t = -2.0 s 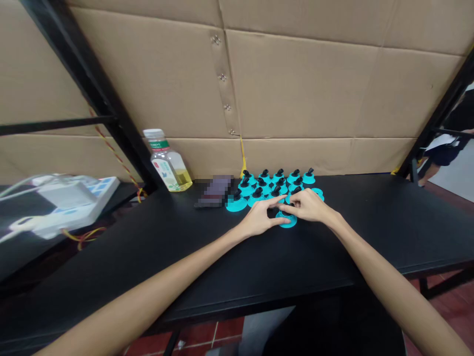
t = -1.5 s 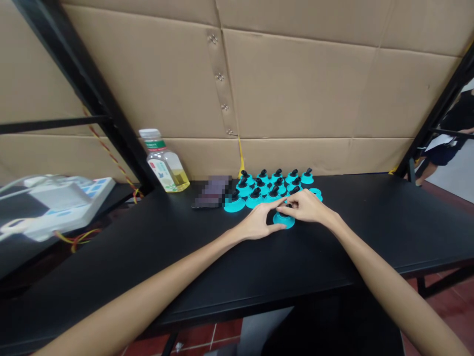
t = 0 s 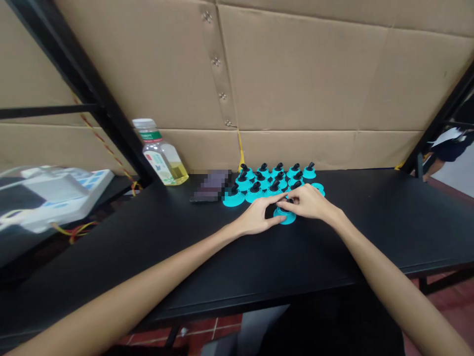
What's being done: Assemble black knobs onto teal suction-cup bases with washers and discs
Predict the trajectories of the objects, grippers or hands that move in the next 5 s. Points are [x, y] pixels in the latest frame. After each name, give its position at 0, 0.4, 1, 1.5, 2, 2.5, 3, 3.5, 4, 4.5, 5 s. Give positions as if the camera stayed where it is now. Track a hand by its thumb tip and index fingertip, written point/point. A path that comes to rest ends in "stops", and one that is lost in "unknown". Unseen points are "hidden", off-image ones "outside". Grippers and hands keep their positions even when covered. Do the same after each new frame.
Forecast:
teal suction-cup base: [285, 216] [286, 216] [286, 215] [284, 214] [284, 215] [282, 211] [282, 209] [281, 211] [303, 177] [315, 180] [311, 182]
black knob: [287, 204] [287, 203] [288, 202] [286, 201] [287, 202] [285, 199] [285, 198] [284, 199] [308, 168] [319, 173] [314, 174]
left hand: [288, 218]/[291, 194] [289, 220]/[288, 194] [289, 218]/[288, 192] [288, 217]/[287, 192] [290, 218]/[286, 193] [287, 213]/[290, 192] [290, 213]/[284, 187] [290, 213]/[286, 186] [292, 208]/[286, 187] [295, 224]/[297, 213] [294, 224]/[297, 215]
right hand: [282, 203]/[296, 210] [285, 205]/[298, 211] [283, 204]/[298, 212] [283, 204]/[293, 211] [280, 201]/[296, 211] [281, 198]/[293, 208] [280, 196]/[296, 207] [280, 197]/[296, 208] [307, 166]/[318, 181] [313, 170]/[324, 179] [314, 179]/[321, 184]

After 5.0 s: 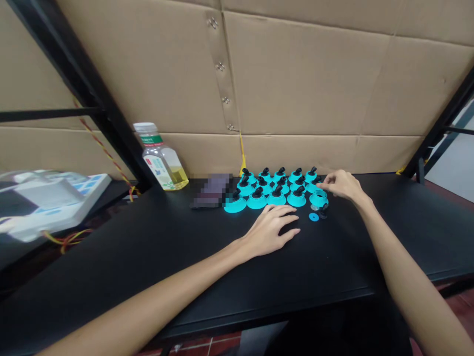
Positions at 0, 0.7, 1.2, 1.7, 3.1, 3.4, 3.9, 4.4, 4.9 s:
teal suction-cup base: [318, 199] [323, 191] [302, 213] [297, 219] stops
small metal disc: [315, 207] [315, 207] [315, 207] [315, 207] [320, 208] [321, 203] [295, 200] [291, 205] [294, 207]
left hand: [299, 231]/[301, 222] [298, 227]/[300, 220] [298, 223]/[294, 196] [295, 223]/[297, 201] [296, 223]/[300, 205] [296, 223]/[300, 206] [291, 205]/[292, 201] [288, 207]/[292, 209] [288, 209]/[293, 196]
right hand: [318, 185]/[325, 189] [329, 187]/[328, 189] [303, 208]/[302, 207] [326, 201]/[323, 201] [327, 213]/[321, 210] [318, 206]/[321, 201] [296, 199]/[295, 199] [293, 207]/[294, 206] [296, 211]/[295, 209]

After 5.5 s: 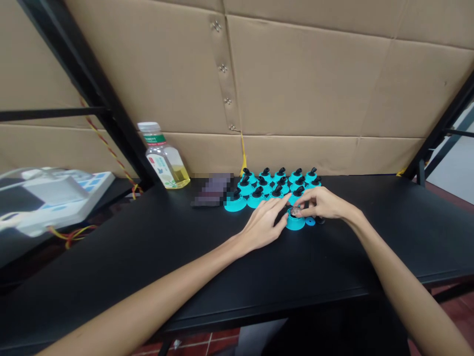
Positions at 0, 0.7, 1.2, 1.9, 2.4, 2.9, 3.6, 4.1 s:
teal suction-cup base: [295, 221] [295, 221] [295, 221] [295, 221] [295, 221] [295, 218] [294, 216] [293, 204]
left hand: [287, 214]/[293, 194] [288, 215]/[295, 198] [289, 215]/[296, 203] [288, 212]/[295, 209] [287, 212]/[292, 213] [293, 224]/[299, 216] [293, 220]/[296, 214] [291, 212]/[294, 197]
right hand: [297, 214]/[293, 212] [297, 215]/[293, 213] [296, 216]/[292, 214] [295, 215]/[291, 212] [295, 218]/[290, 210] [304, 200]/[300, 199] [301, 200]/[298, 201] [292, 188]/[288, 191]

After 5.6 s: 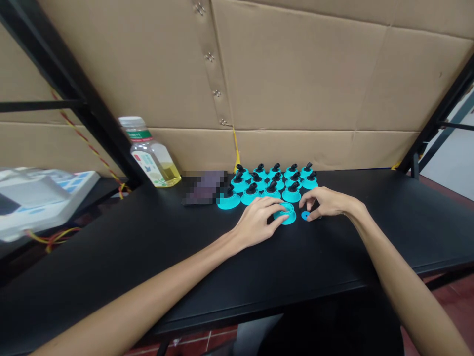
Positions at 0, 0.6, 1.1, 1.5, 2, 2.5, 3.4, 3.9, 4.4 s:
small blue disc: [305, 215] [303, 207] [285, 202] [285, 204] [285, 206] stops
left hand: [288, 216]/[288, 212] [289, 216]/[289, 202] [284, 204]/[285, 205] [282, 204]/[283, 207] [283, 207]/[288, 208] [285, 214]/[288, 214] [286, 218]/[286, 213] stops
right hand: [309, 220]/[304, 214] [302, 207]/[302, 206] [288, 201]/[290, 203] [288, 203]/[287, 206] [290, 208]/[286, 209] [290, 211]/[288, 215] [309, 223]/[305, 216] [306, 221]/[308, 213] [310, 217]/[306, 218]

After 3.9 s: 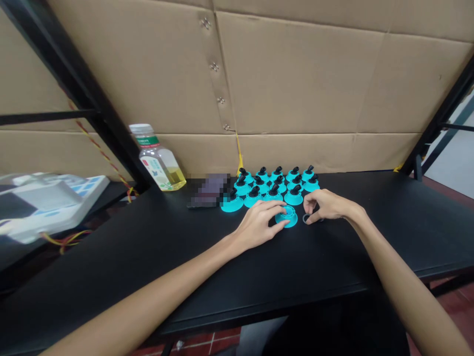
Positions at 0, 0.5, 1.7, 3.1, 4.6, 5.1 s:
thin clear ring washer: [306, 218] [308, 217] [297, 204] [288, 205] stops
right hand: [308, 223]/[310, 215] [312, 219]/[308, 220] [303, 203]/[299, 206] [292, 205]/[286, 207] stops

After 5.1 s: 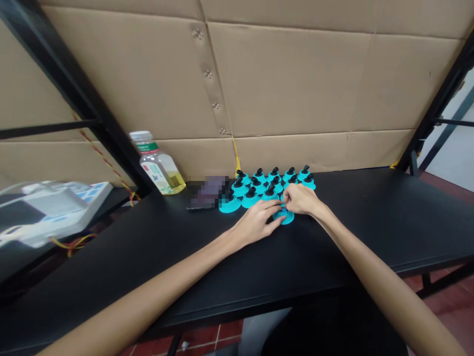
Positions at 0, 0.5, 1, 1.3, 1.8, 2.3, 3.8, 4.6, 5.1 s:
black knob: [314, 212] [314, 212] [308, 208] [283, 197] [281, 202] stops
left hand: [284, 217]/[286, 212] [283, 217]/[285, 206] [283, 218]/[283, 195] [283, 218]/[279, 192] [284, 218]/[279, 193] [283, 218]/[281, 195] [283, 219]/[282, 196] stops
right hand: [290, 205]/[284, 206] [301, 194]/[301, 196] [309, 213]/[314, 210] [288, 198]/[296, 203] [281, 205]/[285, 206] [285, 203]/[280, 204] [280, 204]/[284, 206] [283, 207]/[278, 206] [284, 207]/[279, 206]

